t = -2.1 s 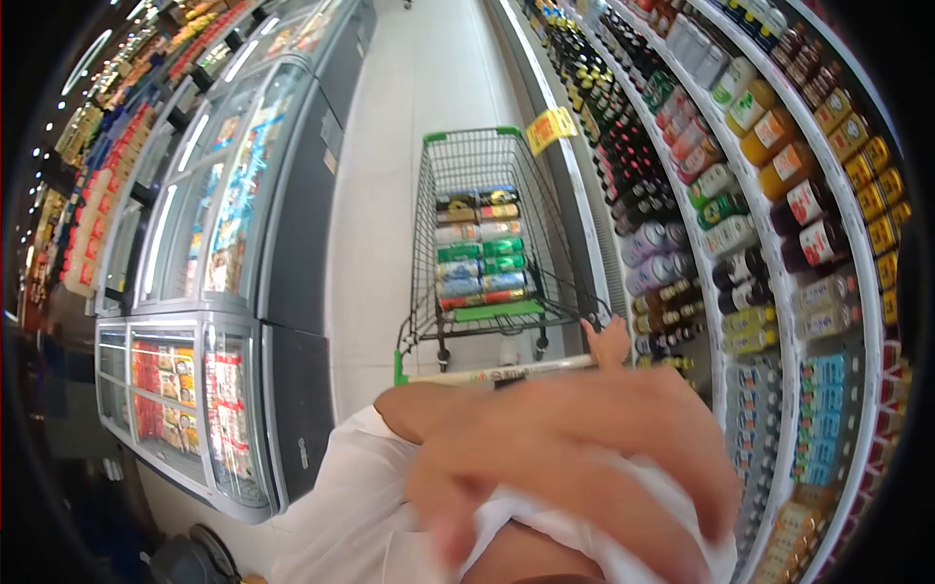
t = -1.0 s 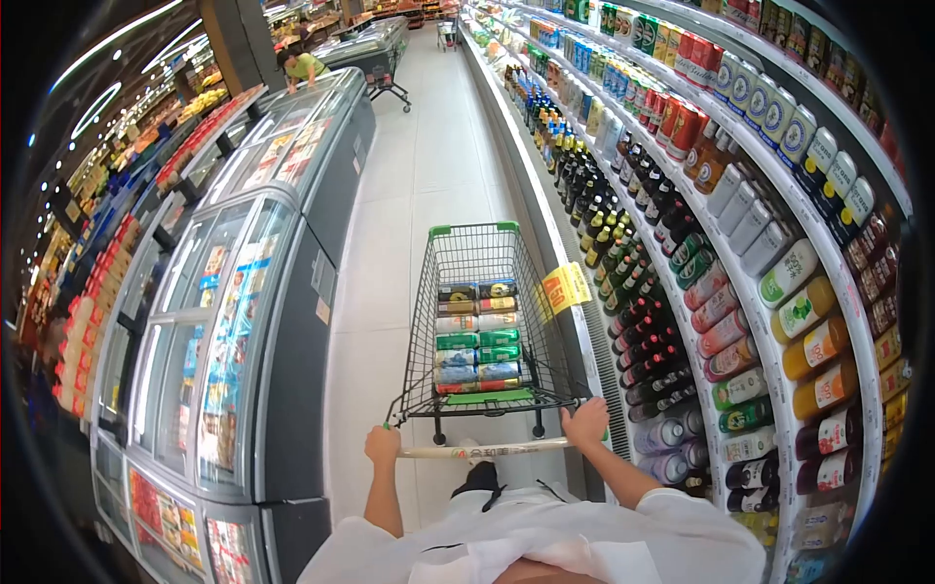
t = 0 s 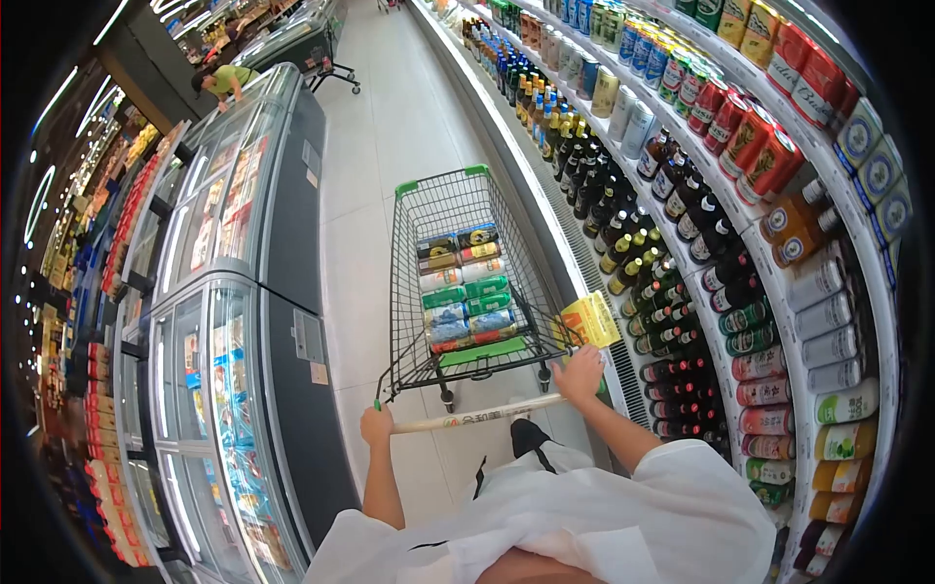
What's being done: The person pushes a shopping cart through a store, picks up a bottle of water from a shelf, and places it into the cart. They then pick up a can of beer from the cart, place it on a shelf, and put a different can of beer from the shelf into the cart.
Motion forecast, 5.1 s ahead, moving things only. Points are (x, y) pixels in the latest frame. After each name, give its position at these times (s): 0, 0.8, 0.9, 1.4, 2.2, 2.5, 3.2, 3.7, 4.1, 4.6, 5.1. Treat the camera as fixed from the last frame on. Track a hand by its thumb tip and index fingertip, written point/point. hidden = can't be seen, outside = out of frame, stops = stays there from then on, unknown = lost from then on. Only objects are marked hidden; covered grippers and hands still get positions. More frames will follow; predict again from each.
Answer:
wire shopping cart with green trim: (465, 292) (423, 189) (416, 177) (395, 134) (379, 96) (379, 90) stops
left hand: (384, 406)/(380, 416) (367, 289)/(365, 301) (362, 274)/(361, 286) (352, 202)/(345, 207) (347, 141)/(335, 154) (346, 135)/(335, 148) stops
right hand: (557, 366)/(587, 354) (513, 217)/(530, 205) (504, 203)/(520, 192) (470, 139)/(483, 133) (436, 95)/(444, 89) (434, 91)/(442, 85) stops

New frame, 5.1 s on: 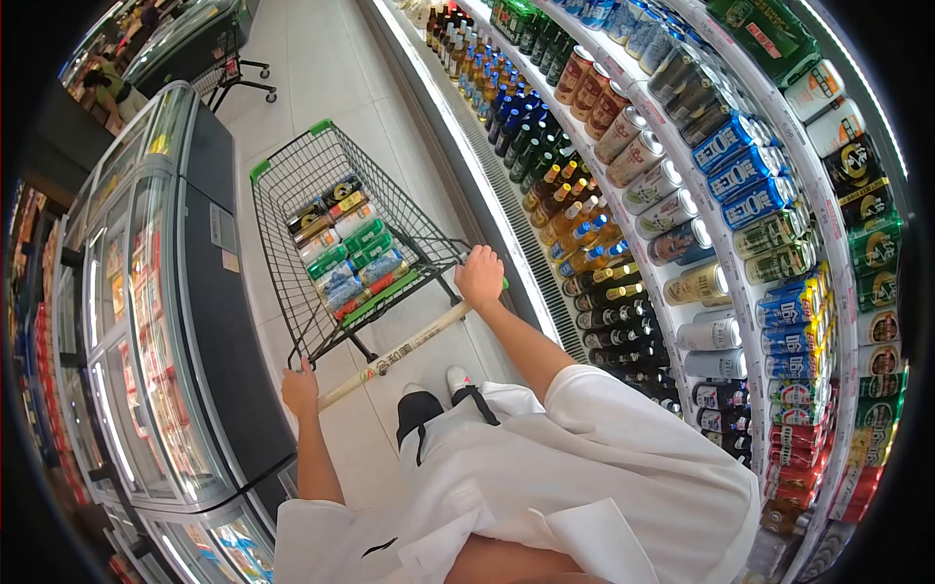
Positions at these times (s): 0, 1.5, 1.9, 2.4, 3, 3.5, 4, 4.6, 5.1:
wire shopping cart with green trim: (348, 251) (332, 261) (333, 262) (333, 262) (333, 262) (334, 259) (332, 259) (326, 250) (299, 218)

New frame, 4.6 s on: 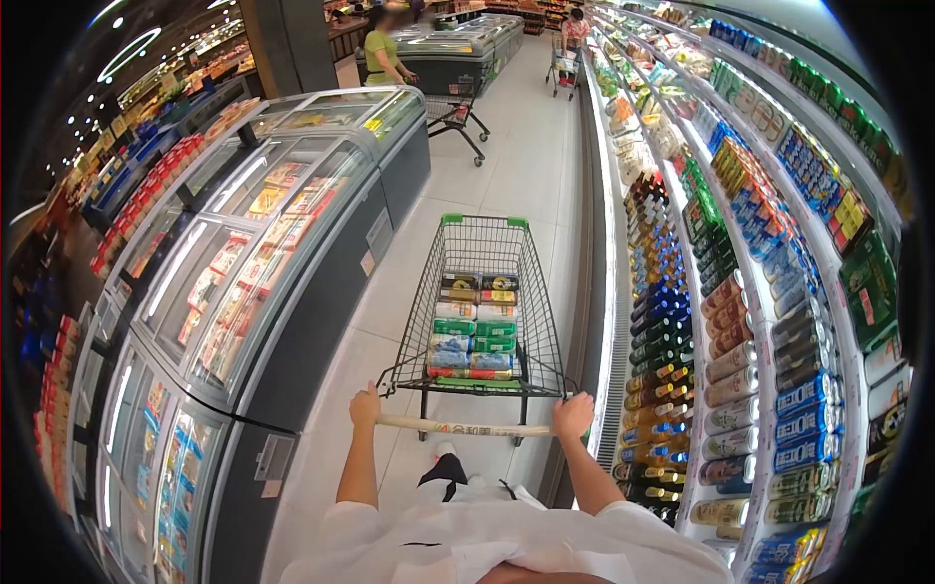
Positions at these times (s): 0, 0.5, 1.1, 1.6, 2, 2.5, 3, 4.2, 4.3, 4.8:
wire shopping cart with green trim: (476, 324) (471, 287) (468, 226) (491, 181) (505, 154) (514, 127) (522, 108) (541, 83) (540, 80) (543, 71)
left hand: (373, 383)/(366, 396) (363, 350)/(362, 365) (369, 253)/(369, 266) (407, 205)/(405, 216) (434, 176)/(431, 187) (463, 138)/(457, 148) (478, 115)/(473, 124) (502, 88)/(499, 93) (503, 85)/(501, 90) (511, 75)/(507, 80)
right hand: (563, 401)/(579, 400) (550, 385)/(566, 383) (520, 308)/(541, 307) (543, 243)/(559, 242) (556, 207)/(569, 205) (562, 169)/(573, 168) (565, 143)/(573, 142) (570, 103)/(576, 102) (570, 101)/(576, 100) (570, 88)/(575, 87)

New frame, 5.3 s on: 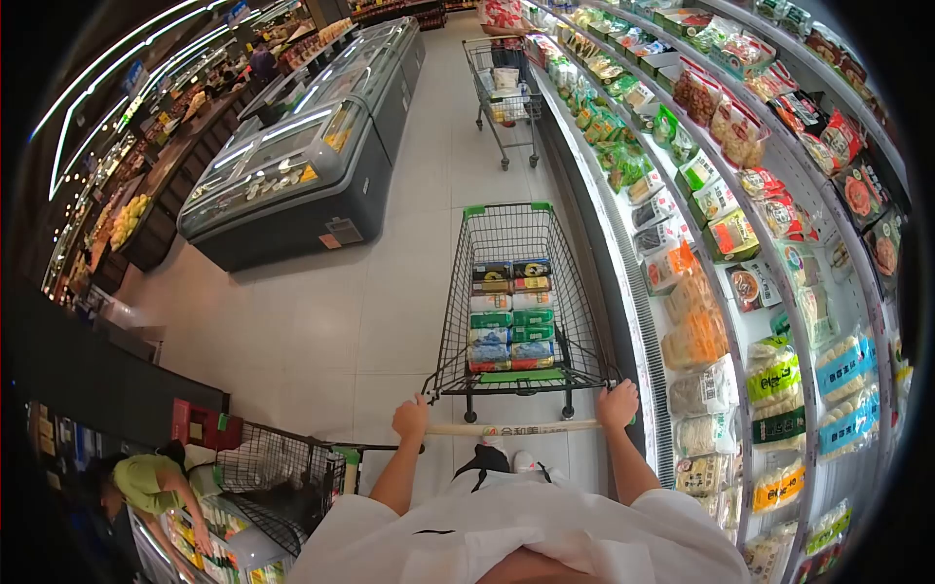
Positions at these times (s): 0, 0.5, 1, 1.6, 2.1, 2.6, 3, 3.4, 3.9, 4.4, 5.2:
wire shopping cart with green trim: (513, 315) (490, 242) (485, 209) (477, 186) (479, 189) (497, 203) (495, 200) (491, 205) (498, 235) (521, 277) (574, 375)
left hand: (417, 394)/(414, 411) (416, 302)/(409, 317) (401, 253)/(391, 256) (398, 202)/(390, 205) (403, 179)/(396, 182) (419, 174)/(413, 175) (443, 159)/(451, 156) (483, 159)/(495, 155) (527, 177)/(532, 174) (559, 209)/(565, 204) (618, 296)/(622, 292)
right hand: (606, 389)/(621, 386) (583, 319)/(601, 315) (555, 272)/(569, 290) (516, 273)/(518, 283) (463, 275)/(459, 284) (438, 283)/(433, 289) (414, 272)/(405, 279) (394, 240)/(386, 244) (407, 223)/(403, 224) (424, 247)/(420, 248) (456, 329)/(451, 332)

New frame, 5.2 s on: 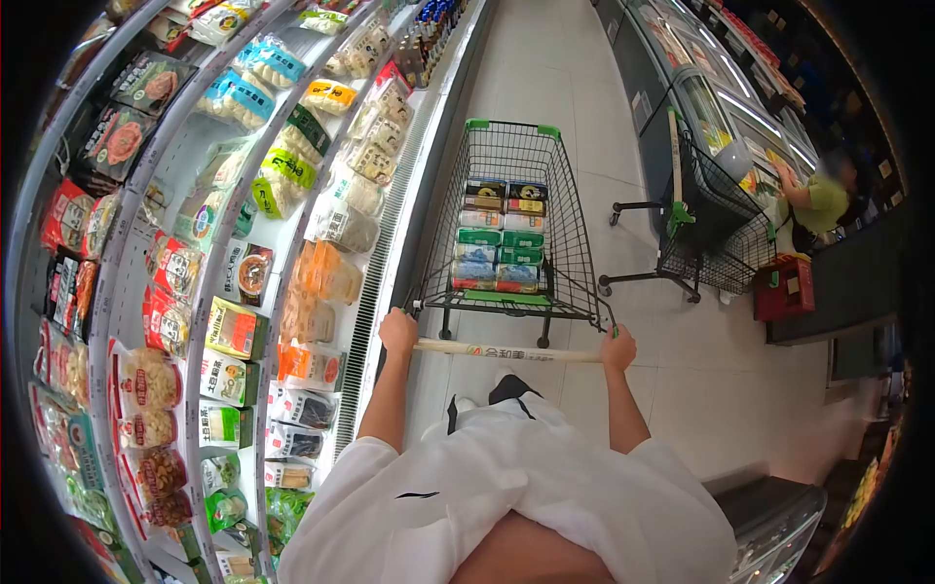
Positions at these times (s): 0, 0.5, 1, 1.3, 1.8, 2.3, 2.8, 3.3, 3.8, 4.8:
wire shopping cart with green trim: (501, 238) (515, 160) (522, 104) (522, 89) (525, 61) (529, 36) (527, 12) (525, 0) outside outside
left hand: (407, 318)/(400, 323) (421, 215)/(412, 228) (442, 146)/(433, 151) outside outside (489, 22)/(477, 27) (494, 21)/(487, 28) (496, 6)/(490, 10) outside outside
right hand: (609, 333)/(614, 334) (609, 241)/(613, 244) (606, 166)/(612, 170) (608, 134)/(614, 139) (601, 94)/(608, 99) (592, 64)/(599, 67) (589, 39)/(594, 42) (584, 20)/(588, 26) (577, 6)/(581, 11) outside

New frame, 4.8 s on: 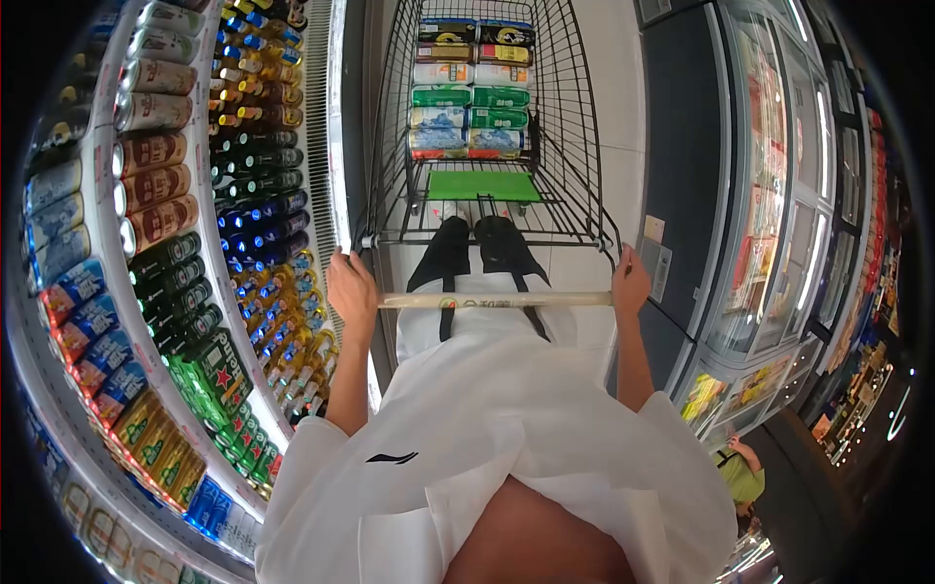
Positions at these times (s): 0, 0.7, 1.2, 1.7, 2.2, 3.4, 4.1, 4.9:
wire shopping cart with green trim: (475, 139) (491, 81) stops
pale blue and white beer can: (495, 140) (498, 132) (501, 141) (513, 122) (526, 67) (50, 248) (53, 250) (63, 247)
left hand: (359, 250)/(352, 259) (478, 145)/(472, 127) (477, 149)/(473, 129) (502, 150)/(488, 118) (549, 118)/(542, 119) (83, 240)/(64, 264) (93, 227)/(73, 269) (112, 224)/(90, 256)
right hand: (625, 248)/(627, 247) (503, 140)/(529, 134) (504, 139)/(519, 141) (521, 127)/(526, 101) outside/(490, 22) (49, 283)/(26, 261) (69, 271)/(55, 237) (82, 262)/(68, 223)

